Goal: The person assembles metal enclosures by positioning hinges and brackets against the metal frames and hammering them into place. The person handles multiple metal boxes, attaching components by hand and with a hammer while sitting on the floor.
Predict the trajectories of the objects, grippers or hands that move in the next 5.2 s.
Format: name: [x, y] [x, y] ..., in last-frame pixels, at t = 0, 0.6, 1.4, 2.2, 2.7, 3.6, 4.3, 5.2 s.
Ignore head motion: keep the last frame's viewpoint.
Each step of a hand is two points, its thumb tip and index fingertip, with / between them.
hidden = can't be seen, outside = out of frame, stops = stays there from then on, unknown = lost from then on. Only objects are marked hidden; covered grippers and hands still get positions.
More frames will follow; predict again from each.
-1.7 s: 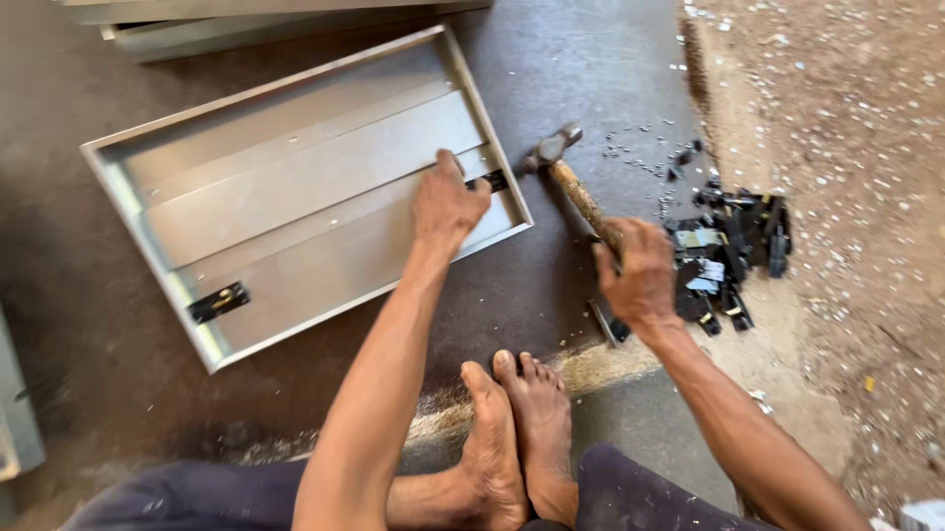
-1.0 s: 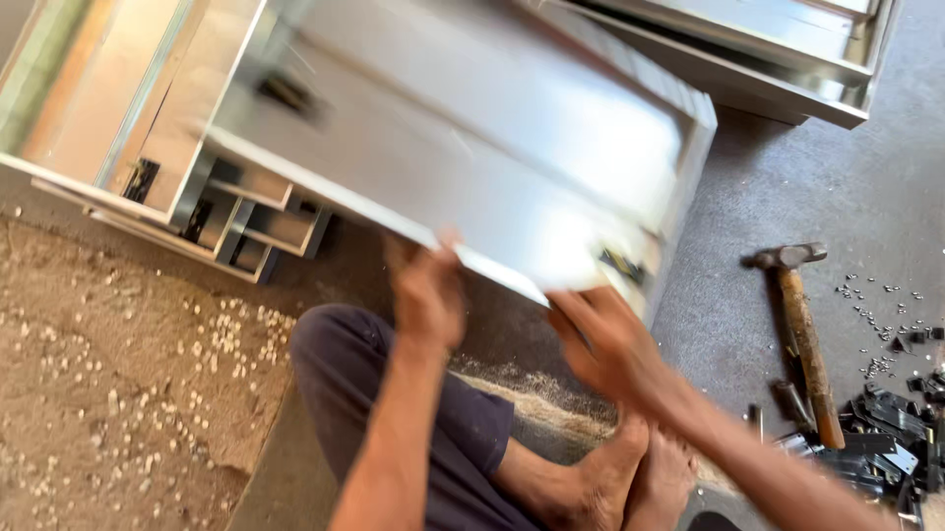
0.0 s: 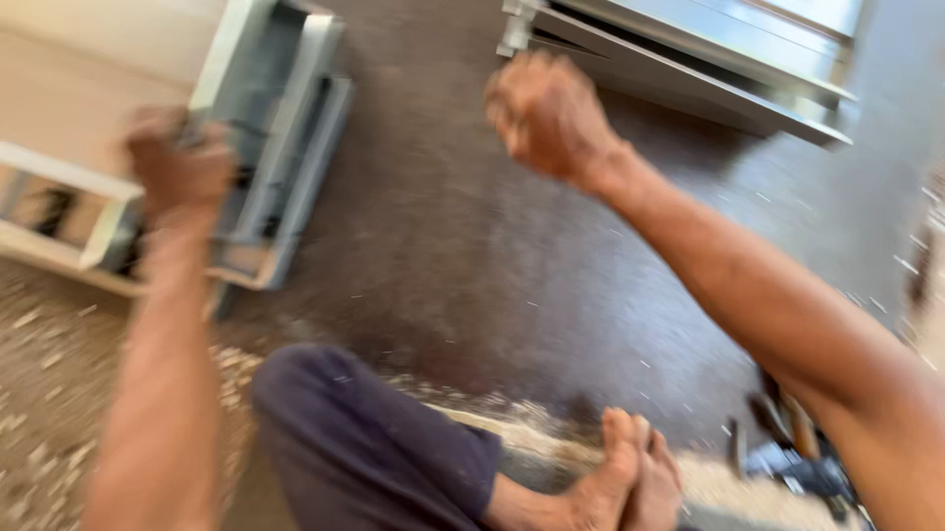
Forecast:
shallow metal tray: [96, 96] [360, 99] hidden hidden hidden hidden hidden hidden
shallow metal tray: [731, 30] [847, 81] [558, 246] [599, 248] stops
wooden-handled hammer: [802, 428] [802, 428] [802, 428] [802, 428] [802, 428] [802, 428] [833, 316] [816, 281]
black hinge with brass pin: hidden hidden hidden [780, 268] [750, 245] [774, 242] [761, 246] [750, 248]
left hand: [215, 128]/[183, 118] [609, 233]/[624, 201] [523, 363]/[515, 350] [644, 265]/[668, 244] [637, 254]/[657, 231] [668, 258]/[675, 241] stops
right hand: [503, 112]/[505, 100] [679, 215]/[663, 187] [834, 419]/[815, 387] [805, 360]/[814, 358] [825, 295]/[824, 293] [691, 273]/[701, 272] [786, 381]/[786, 394] [744, 355]/[730, 385]

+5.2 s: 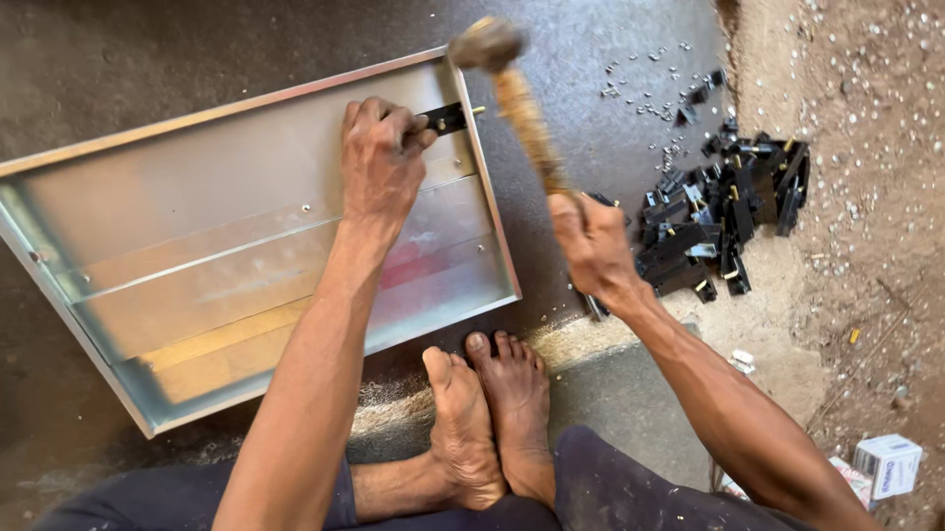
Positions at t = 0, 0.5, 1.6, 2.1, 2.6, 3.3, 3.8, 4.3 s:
wooden-handled hammer: [527, 125] [637, 150] [550, 112] [637, 123] [654, 171] [784, 136] [560, 122] [643, 225]
black hinge with brass pin: [440, 121] [483, 105] [483, 105] [483, 105] [483, 105] [483, 105] [483, 105] [510, 107]
thin steel punch: [594, 307] hidden [470, 71] [506, 101] [609, 195] stops
thick steel cylinder punch: hidden hidden hidden hidden [551, 125] [475, 80] [483, 81] [595, 200]
left hand: [431, 130]/[423, 120] [556, 260]/[576, 253] [453, 89]/[461, 75] [473, 126]/[483, 115] [535, 152]/[543, 127] [446, 93]/[463, 63] [457, 93]/[472, 61] [468, 137]/[456, 108]
right hand: [558, 203]/[568, 233] [646, 225]/[639, 254] [606, 201]/[610, 228] [652, 203]/[644, 233] [668, 244]/[661, 280] [647, 206]/[630, 227] [590, 211]/[581, 208] [694, 239]/[710, 237]

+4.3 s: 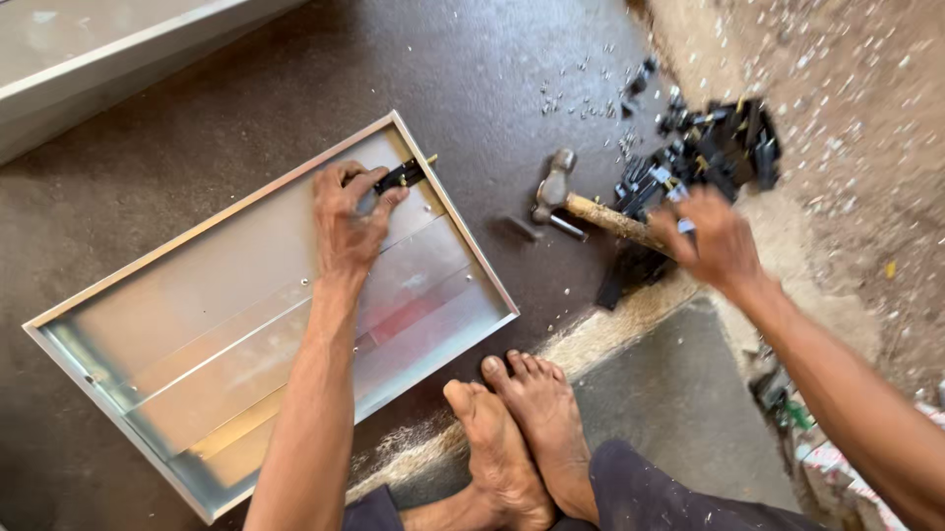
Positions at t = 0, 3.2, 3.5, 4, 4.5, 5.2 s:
wooden-handled hammer: [605, 218] [449, 217] [436, 217] [466, 180] [456, 184] [443, 210]
black hinge with brass pin: [399, 177] [350, 179] [354, 163] [357, 167] [362, 158] [361, 156]
left hand: [404, 193]/[385, 171] [371, 158]/[319, 111] [369, 155]/[310, 102] [363, 161]/[292, 66] [370, 155]/[305, 86] [367, 152]/[303, 79]
right hand: [655, 221]/[672, 213] [519, 283]/[536, 296] [510, 272]/[528, 293] [539, 251]/[543, 282] [533, 264]/[538, 289] [496, 256]/[514, 268]

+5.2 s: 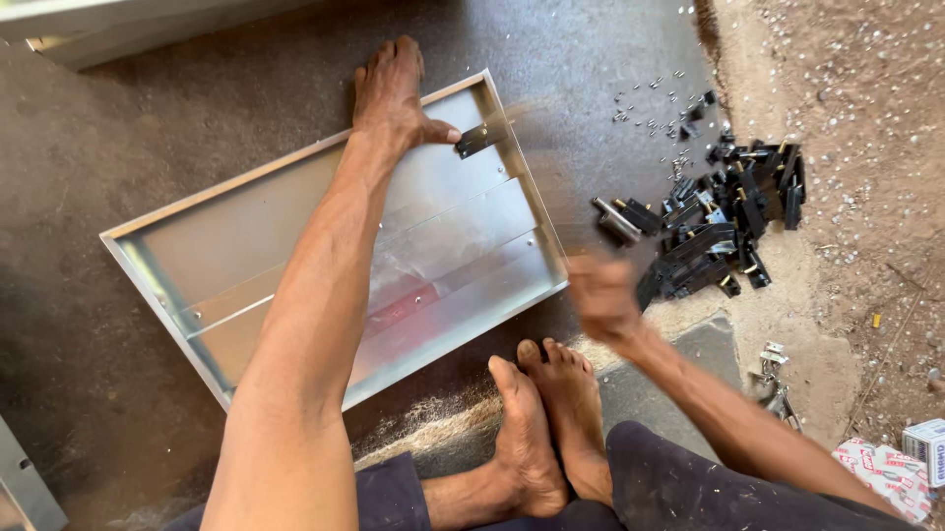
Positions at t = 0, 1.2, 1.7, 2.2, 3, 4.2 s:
shallow metal tray: [347, 258] [521, 175] [330, 277] [261, 247] [263, 255] [263, 255]
wooden-handled hammer: [543, 199] [603, 177] stops
black hinge with brass pin: [478, 139] hidden [164, 424] [153, 365] [158, 386] [158, 386]
black hinge with brass pin: hidden hidden hidden hidden [502, 294] [520, 318]
left hand: [454, 145]/[417, 68] [530, 253]/[453, 223] [343, 403]/[302, 365] [426, 288]/[415, 294] [474, 271]/[463, 264] [497, 326]/[504, 317]
right hand: [563, 257]/[568, 275] [574, 279]/[552, 247] [424, 332]/[410, 326] [684, 236]/[689, 200] [607, 151]/[612, 129] [550, 251]/[548, 241]

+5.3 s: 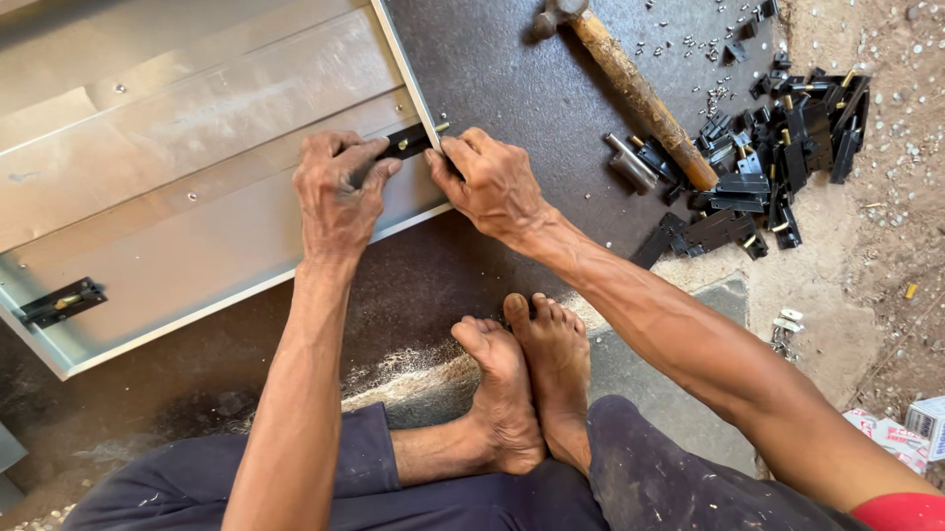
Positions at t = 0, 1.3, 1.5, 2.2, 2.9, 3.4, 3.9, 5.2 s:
wooden-handled hammer: [628, 86] [502, 172] [487, 166] [675, 156] [609, 199] [725, 127] [540, 170] [616, 181]
black hinge with brass pin: [406, 143] [399, 169] [395, 172] [434, 166] stops
thin steel punch: [631, 158] [631, 158] [631, 158] [631, 158] [408, 81] [444, 114] [453, 113] [759, 271]
thick steel cylinder punch: [631, 174] [631, 174] [631, 174] [631, 174] [631, 174] [631, 174] [631, 174] [456, 122]
left hand: [399, 166]/[385, 139] [420, 154]/[406, 138] [416, 150]/[404, 139] [554, 136]/[575, 137] [421, 87]/[421, 71] [443, 126]/[444, 101] [443, 124]/[453, 113] [445, 124]/[454, 91]
right hand: [434, 161]/[447, 152] [541, 242]/[558, 258] [524, 223]/[546, 240] [663, 237]/[649, 266] [625, 264]/[622, 292] [700, 254]/[666, 272] [600, 238]/[606, 249] [636, 260]/[621, 282]

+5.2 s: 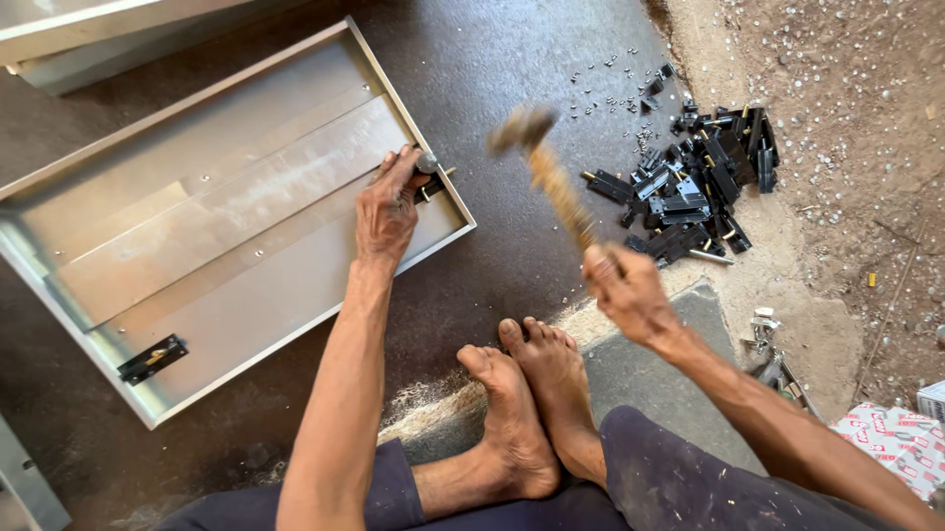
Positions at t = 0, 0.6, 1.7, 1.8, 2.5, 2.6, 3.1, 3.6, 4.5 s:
shallow metal tray: [233, 221] [233, 221] [233, 221] [243, 224] [220, 219] [189, 211] [240, 227] [246, 233] [247, 238]
wooden-handled hammer: [558, 189] [666, 136] [621, 221] [625, 218] [634, 238] [634, 238] [606, 229] [514, 222] [481, 211]
black hinge with brass pin: [152, 358] [152, 358] [152, 358] [152, 358] [52, 382] [23, 379] [177, 376] stops
black hinge with brass pin: [430, 187] [430, 187] [428, 186] [432, 186] [409, 141] [392, 108] [409, 174] stops
thick steel cylinder punch: [424, 167] [423, 157] [609, 264] stops
left hand: [417, 174]/[420, 146] [416, 173]/[419, 147] [436, 206]/[423, 180] [429, 195]/[420, 183] [397, 227]/[370, 224] [374, 183]/[346, 188] [429, 252]/[412, 241] [428, 251]/[419, 243] [431, 252]/[419, 249]
right hand: [593, 254]/[588, 279] [625, 241]/[604, 253] [653, 257]/[669, 247] [630, 194]/[639, 185] [479, 193]/[470, 186] [433, 198]/[429, 184] [624, 259]/[649, 234] [570, 276]/[582, 289] [544, 278]/[559, 297]

